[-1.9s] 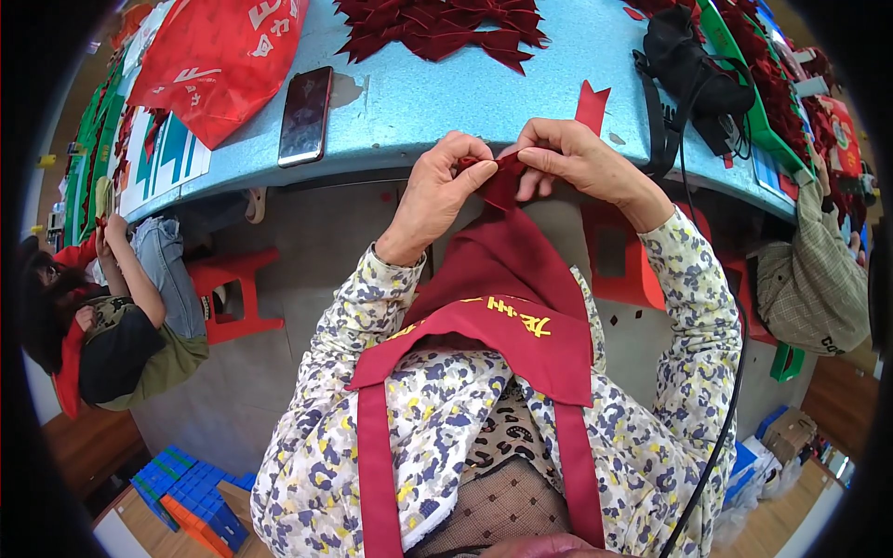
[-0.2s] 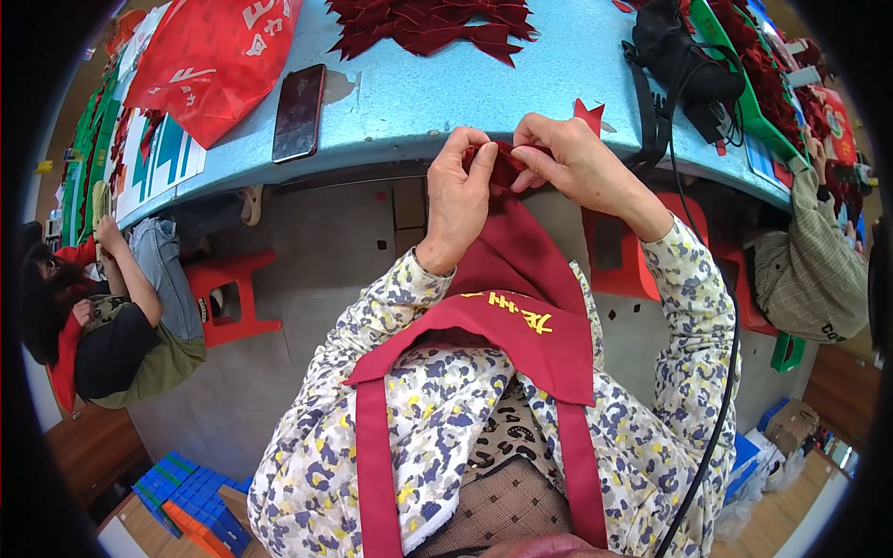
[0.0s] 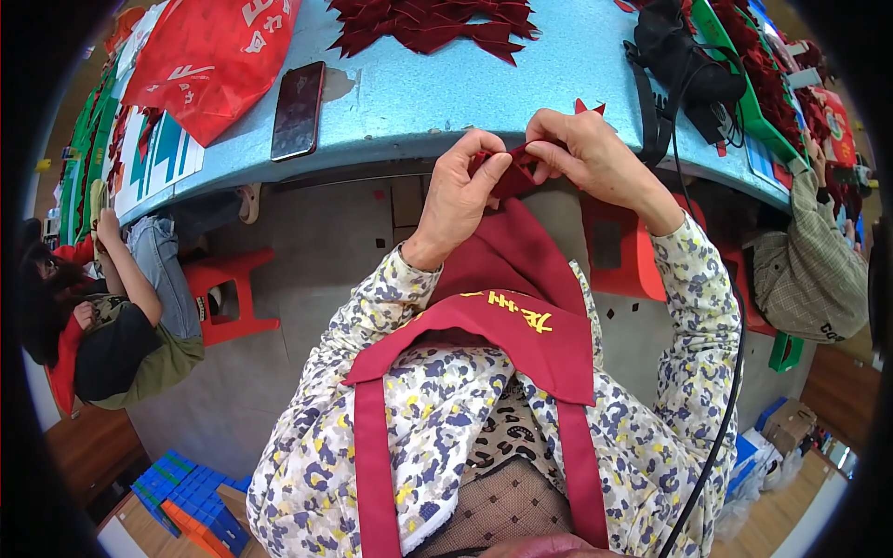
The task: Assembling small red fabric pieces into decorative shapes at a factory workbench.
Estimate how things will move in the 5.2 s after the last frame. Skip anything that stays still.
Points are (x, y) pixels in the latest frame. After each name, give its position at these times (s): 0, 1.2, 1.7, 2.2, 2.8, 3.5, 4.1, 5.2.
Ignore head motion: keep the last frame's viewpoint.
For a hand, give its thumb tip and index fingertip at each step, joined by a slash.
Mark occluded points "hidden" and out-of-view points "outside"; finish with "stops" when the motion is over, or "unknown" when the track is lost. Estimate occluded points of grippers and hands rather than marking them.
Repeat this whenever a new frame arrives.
dark red velvet ribbon: (513, 170) (525, 163) (522, 160) (519, 157) (501, 152) (514, 155) (506, 166) (461, 181)
left hand: (503, 152)/(501, 157) (516, 166)/(510, 167) (518, 166)/(507, 163) (513, 161)/(502, 157) (505, 164)/(490, 157) (505, 167)/(501, 155) (505, 179)/(505, 175) (466, 177)/(458, 177)
right hand: (532, 146)/(539, 148) (534, 152)/(536, 145) (530, 154)/(532, 149) (528, 144)/(531, 142) (518, 140)/(523, 136) (528, 143)/(530, 139) (521, 156)/(522, 151) (481, 159)/(479, 153)

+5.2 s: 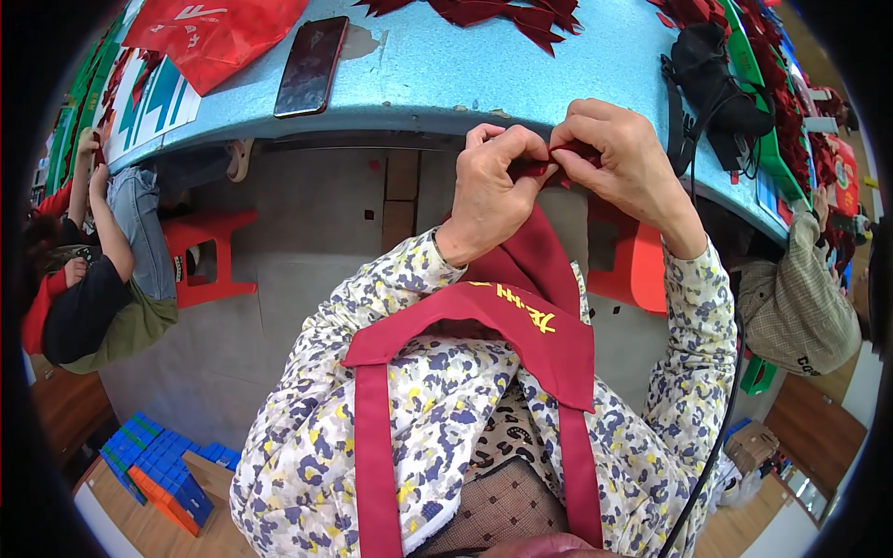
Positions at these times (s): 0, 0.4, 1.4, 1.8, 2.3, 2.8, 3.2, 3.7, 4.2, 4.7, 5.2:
dark red velvet ribbon: (543, 167) (520, 168) (504, 160) (534, 124) (652, 57) (728, 61) (712, 68) (723, 87) (732, 97) (730, 91) (739, 91)
left hand: (546, 164)/(542, 163) (528, 167)/(523, 150) (514, 161)/(518, 143) (542, 127)/(545, 111) (625, 67)/(633, 41) (709, 57)/(706, 38) (685, 54)/(687, 47) (675, 65)/(682, 61) (695, 69)/(696, 64) (690, 58)/(699, 58) (724, 60)/(715, 54)
right hand: (570, 149)/(569, 142) (545, 151)/(547, 143) (532, 148)/(528, 139) (572, 119)/(565, 104) (687, 99)/(704, 74) (740, 110)/(771, 95) (715, 113)/(738, 90) (722, 127)/(738, 95) (717, 142)/(736, 107) (712, 134)/(729, 101) (714, 133)/(735, 100)

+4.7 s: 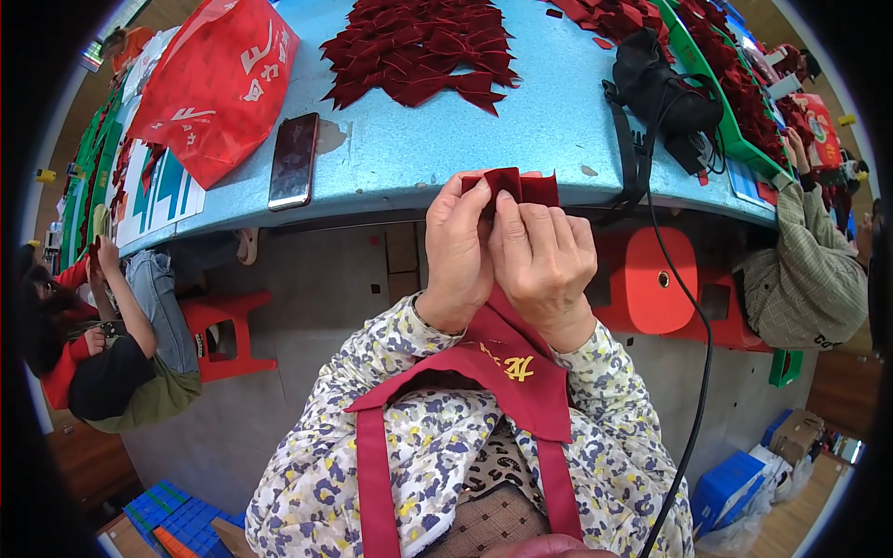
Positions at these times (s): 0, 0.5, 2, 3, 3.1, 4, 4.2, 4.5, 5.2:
dark red velvet ribbon: (516, 186) (528, 179) (590, 210) (610, 246) (603, 249) (520, 292) (519, 293) (513, 287) (486, 285)
left hand: (479, 182)/(491, 175) (506, 168)/(508, 161) (594, 184)/(608, 183) (607, 246)/(611, 240) (598, 246)/(602, 241) (532, 287)/(533, 286) (526, 286)/(527, 285) (513, 285)/(514, 283) (485, 288)/(486, 285)
right hand: (510, 219)/(510, 196) (516, 215)/(520, 191) (551, 259)/(546, 238) (611, 223)/(621, 214) (606, 227)/(615, 218) (541, 273)/(525, 276) (538, 287)/(532, 289) (538, 274)/(537, 275) (509, 270)/(510, 264)

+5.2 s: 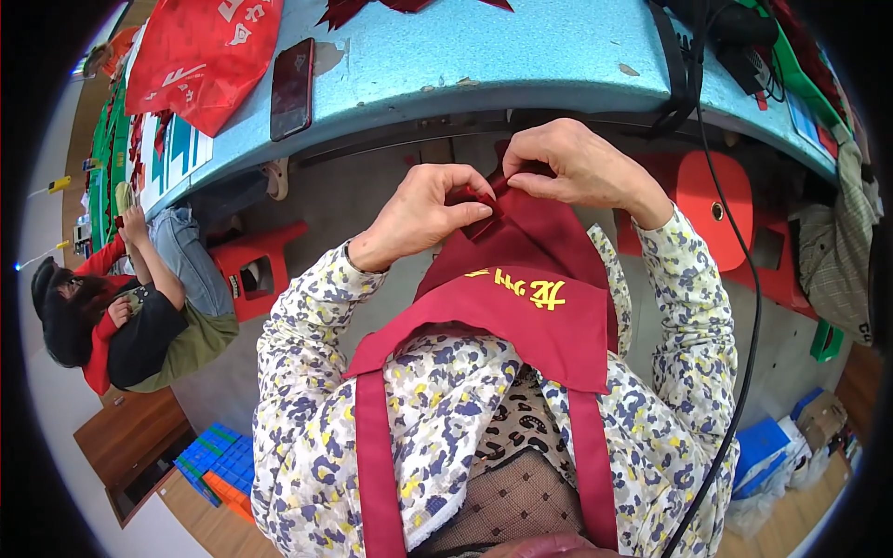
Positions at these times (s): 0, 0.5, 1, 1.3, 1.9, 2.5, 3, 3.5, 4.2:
dark red velvet ribbon: (487, 206) (470, 206) (432, 202) (385, 190) (325, 91) hidden (754, 11) outside (665, 31)
left hand: (487, 212)/(489, 206) (467, 217)/(465, 204) (439, 208)/(433, 201) (397, 192)/(391, 190) (304, 78)/(296, 70) unknown
right hand: (522, 181)/(524, 172) (498, 193)/(498, 182) (454, 197)/(450, 185) (411, 194)/(404, 182) (397, 197)/(348, 164) (736, 154)/(707, 48) (724, 155)/(682, 94) (688, 55)/(633, 40) (659, 58)/(621, 40)

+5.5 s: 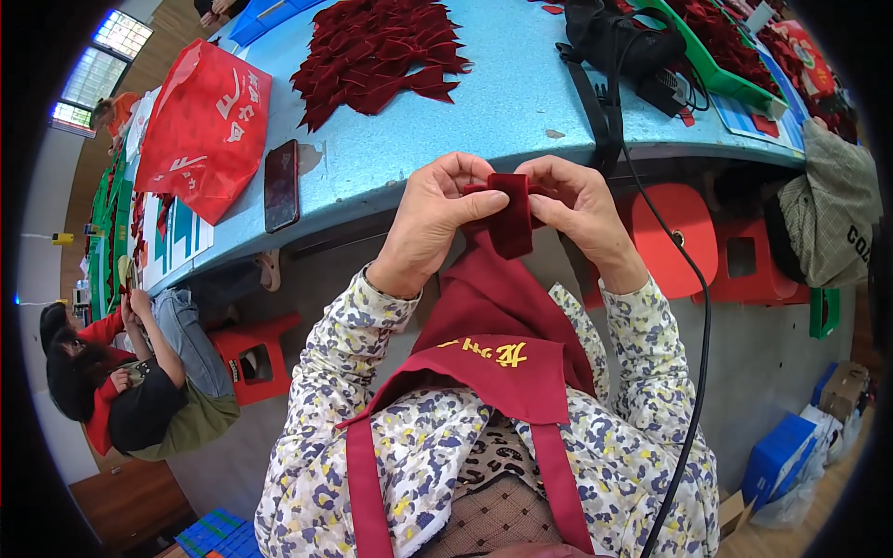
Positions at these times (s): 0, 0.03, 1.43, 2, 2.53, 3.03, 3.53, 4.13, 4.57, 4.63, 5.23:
dark red velvet ribbon: (511, 212) (513, 212) (468, 198) (464, 181) (458, 180) (459, 179) (458, 180) (430, 194) (428, 202) (429, 202) (440, 200)
left hand: (499, 197)/(494, 173) (501, 197)/(494, 174) (463, 201)/(449, 184) (456, 185)/(432, 177) (448, 190)/(435, 182) (449, 191)/(438, 186) (447, 197)/(436, 190) (422, 206)/(416, 194) (422, 218)/(418, 205) (422, 218)/(418, 206) (432, 217)/(430, 205)
right hand: (528, 199)/(514, 182) (529, 200)/(515, 182) (471, 198)/(469, 185) (473, 183)/(470, 171) (465, 176)/(462, 166) (462, 173)/(461, 163) (464, 176)/(461, 169) (438, 185)/(435, 178) (429, 196)/(430, 184) (430, 197)/(432, 183) (436, 197)/(436, 183)

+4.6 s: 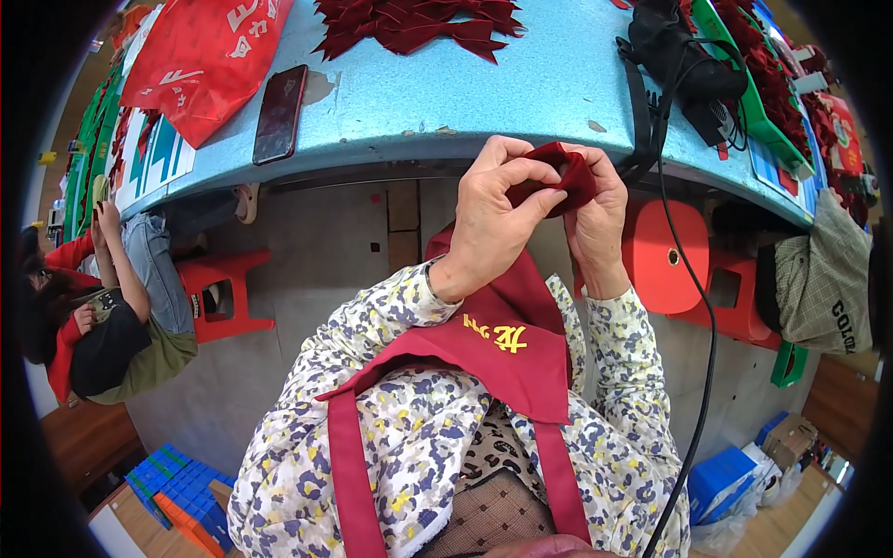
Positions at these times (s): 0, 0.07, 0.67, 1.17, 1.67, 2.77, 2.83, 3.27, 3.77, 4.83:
dark red velvet ribbon: (567, 177) (567, 177) (577, 178) (572, 179) (564, 182) (557, 192) stops
left hand: (559, 196)/(558, 178) (560, 197)/(559, 179) (566, 197)/(566, 182) (559, 190)/(563, 175) (550, 198)/(543, 173) (529, 241)/(531, 231) (529, 243)/(532, 232) (534, 248)/(536, 233) (535, 255)/(540, 242) (534, 244)/(538, 238)
right hand: (565, 170)/(566, 154) (565, 170)/(567, 153) (567, 172)/(569, 154) (573, 165)/(576, 152) (569, 160)/(570, 153) (562, 167)/(561, 161) (563, 167)/(562, 161) (561, 170)/(558, 163) (560, 176)/(553, 171) (547, 179)/(543, 169)

